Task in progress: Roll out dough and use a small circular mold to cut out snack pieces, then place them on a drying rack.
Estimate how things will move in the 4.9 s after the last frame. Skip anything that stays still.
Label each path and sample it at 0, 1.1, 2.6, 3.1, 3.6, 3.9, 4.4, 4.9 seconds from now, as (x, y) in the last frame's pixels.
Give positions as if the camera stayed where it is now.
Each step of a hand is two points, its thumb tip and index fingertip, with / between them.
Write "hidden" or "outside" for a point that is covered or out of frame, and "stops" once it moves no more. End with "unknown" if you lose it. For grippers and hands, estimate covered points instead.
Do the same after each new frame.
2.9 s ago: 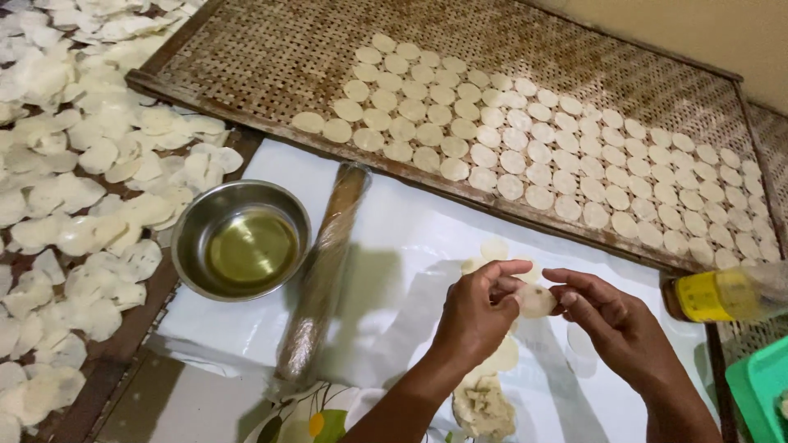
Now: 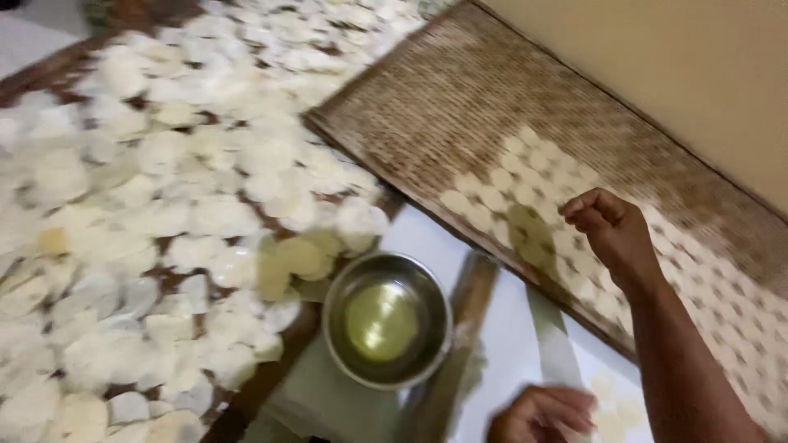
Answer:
round dough disc: hidden (611, 394) (480, 149) (484, 158) stops
left hand: outside (570, 424)/(580, 408) unknown
right hand: (580, 207)/(570, 211) (622, 414)/(621, 401) (498, 146)/(496, 142) (496, 154)/(497, 152) (510, 156)/(505, 155) (629, 226)/(622, 226) (642, 420)/(644, 419) (631, 420)/(635, 424)

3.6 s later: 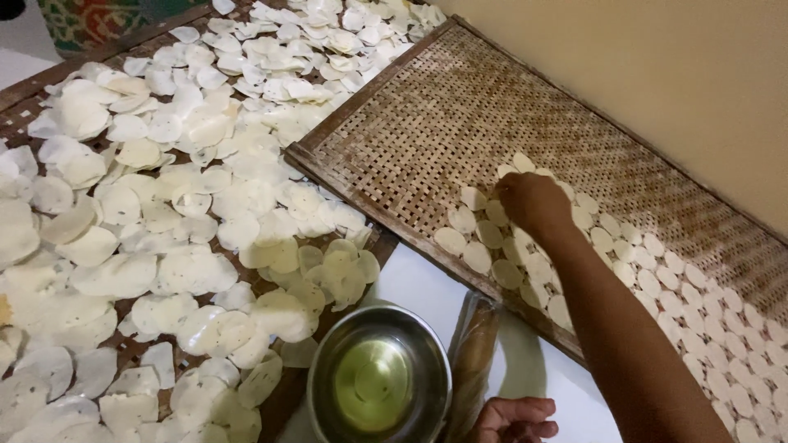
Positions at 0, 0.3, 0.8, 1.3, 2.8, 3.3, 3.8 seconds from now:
round dough disc: hidden hidden outside outside (475, 167) (476, 171) (484, 173)
left hand: (534, 431)/(528, 415) (523, 430)/(521, 436) (537, 426)/(544, 422) (546, 433)/(548, 425) unknown
right hand: (504, 192)/(499, 190) (637, 269)/(628, 268) outside outside (491, 170)/(495, 167) (489, 177)/(495, 169) (549, 200)/(548, 203)

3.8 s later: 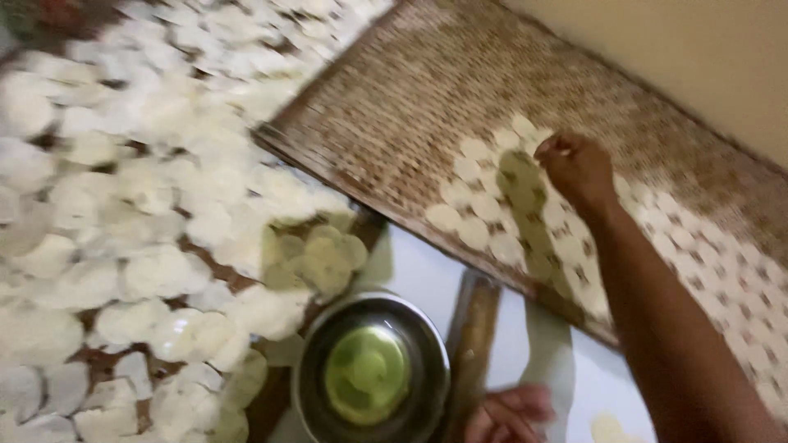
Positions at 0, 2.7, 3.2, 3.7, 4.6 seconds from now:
right hand: (543, 154)/(542, 157) (484, 96)/(488, 94) (482, 108)/(486, 97) (580, 107)/(573, 115) (603, 430)/(614, 430)

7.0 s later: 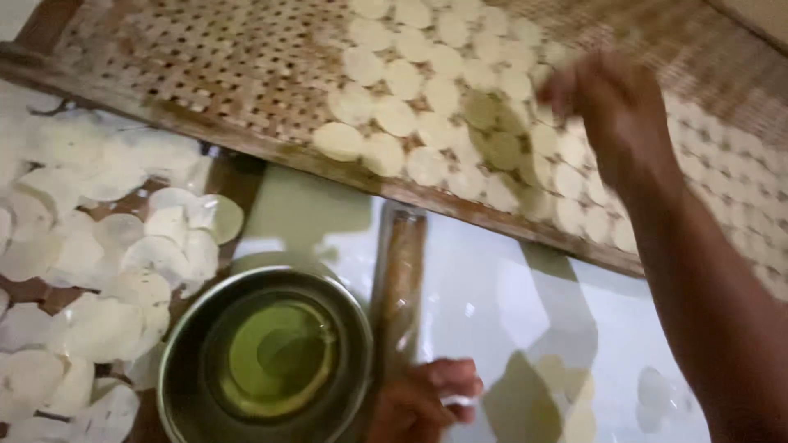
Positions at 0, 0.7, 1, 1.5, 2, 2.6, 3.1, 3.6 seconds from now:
round dough disc: (549, 373) (543, 381) (542, 365) (518, 226) (263, 92) (285, 116) stops
left hand: (418, 426)/(427, 432) (454, 399)/(468, 383) (465, 389)/(472, 371) (471, 350)/(474, 336) (435, 317)/(433, 307) (439, 324)/(432, 307) (434, 329)/(424, 312) (414, 352)/(423, 342)
right hand: (573, 70)/(553, 95) (542, 406)/(548, 394) (531, 389)/(541, 383) (548, 220)/(536, 215) (285, 74)/(281, 67) (304, 102)/(311, 99) (326, 103)/(335, 91) (635, 336)/(613, 348)

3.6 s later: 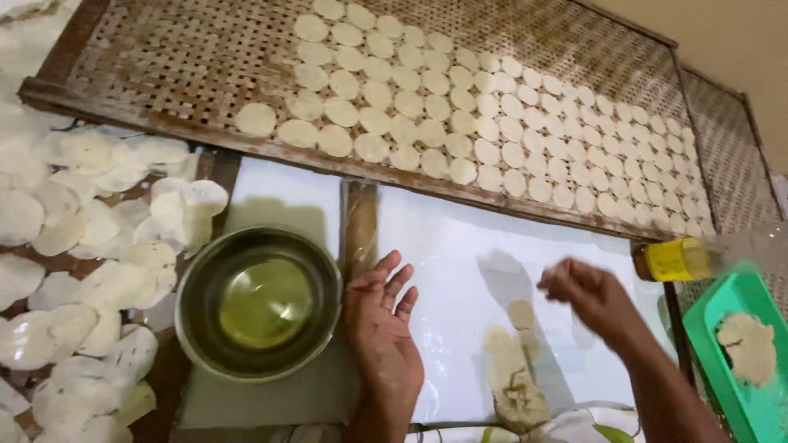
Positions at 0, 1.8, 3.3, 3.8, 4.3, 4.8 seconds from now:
round dough disc: (522, 315) (270, 80) stops
round dough disc: (496, 340) hidden (500, 346) (503, 348) (503, 355) (512, 289)
left hand: (371, 287)/(378, 280) (411, 289)/(416, 279) (381, 293)/(390, 279) (391, 292)/(398, 277) (397, 295)/(404, 280) (451, 302)/(442, 282)
right hand: (557, 268)/(544, 282) (291, 67)/(291, 65) (494, 362)/(505, 359) (528, 343)/(530, 346) (499, 363)/(505, 354) (535, 286)/(534, 282)

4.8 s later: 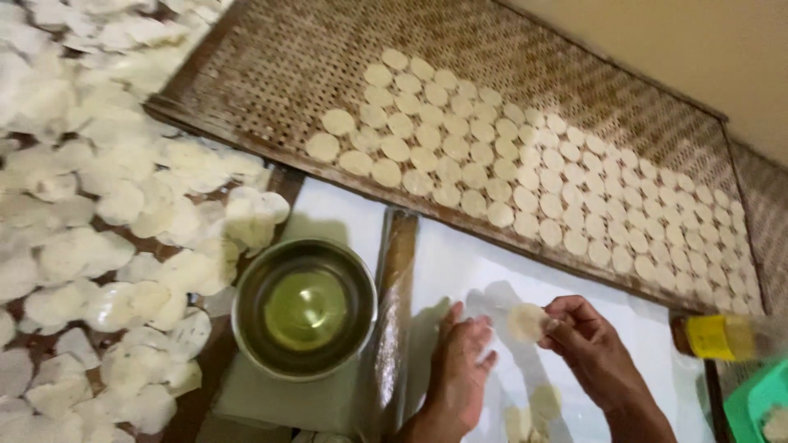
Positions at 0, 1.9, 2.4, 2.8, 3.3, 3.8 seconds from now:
round dough disc: (527, 322) (334, 76) (335, 82) stops
round dough disc: (545, 401) (545, 401) (545, 401) (545, 401) (545, 401) (528, 388)
right hand: (550, 321)/(549, 317) (350, 74)/(353, 67) (350, 89)/(359, 82) (383, 73)/(384, 72) (581, 330)/(569, 336) (536, 403)/(531, 385)

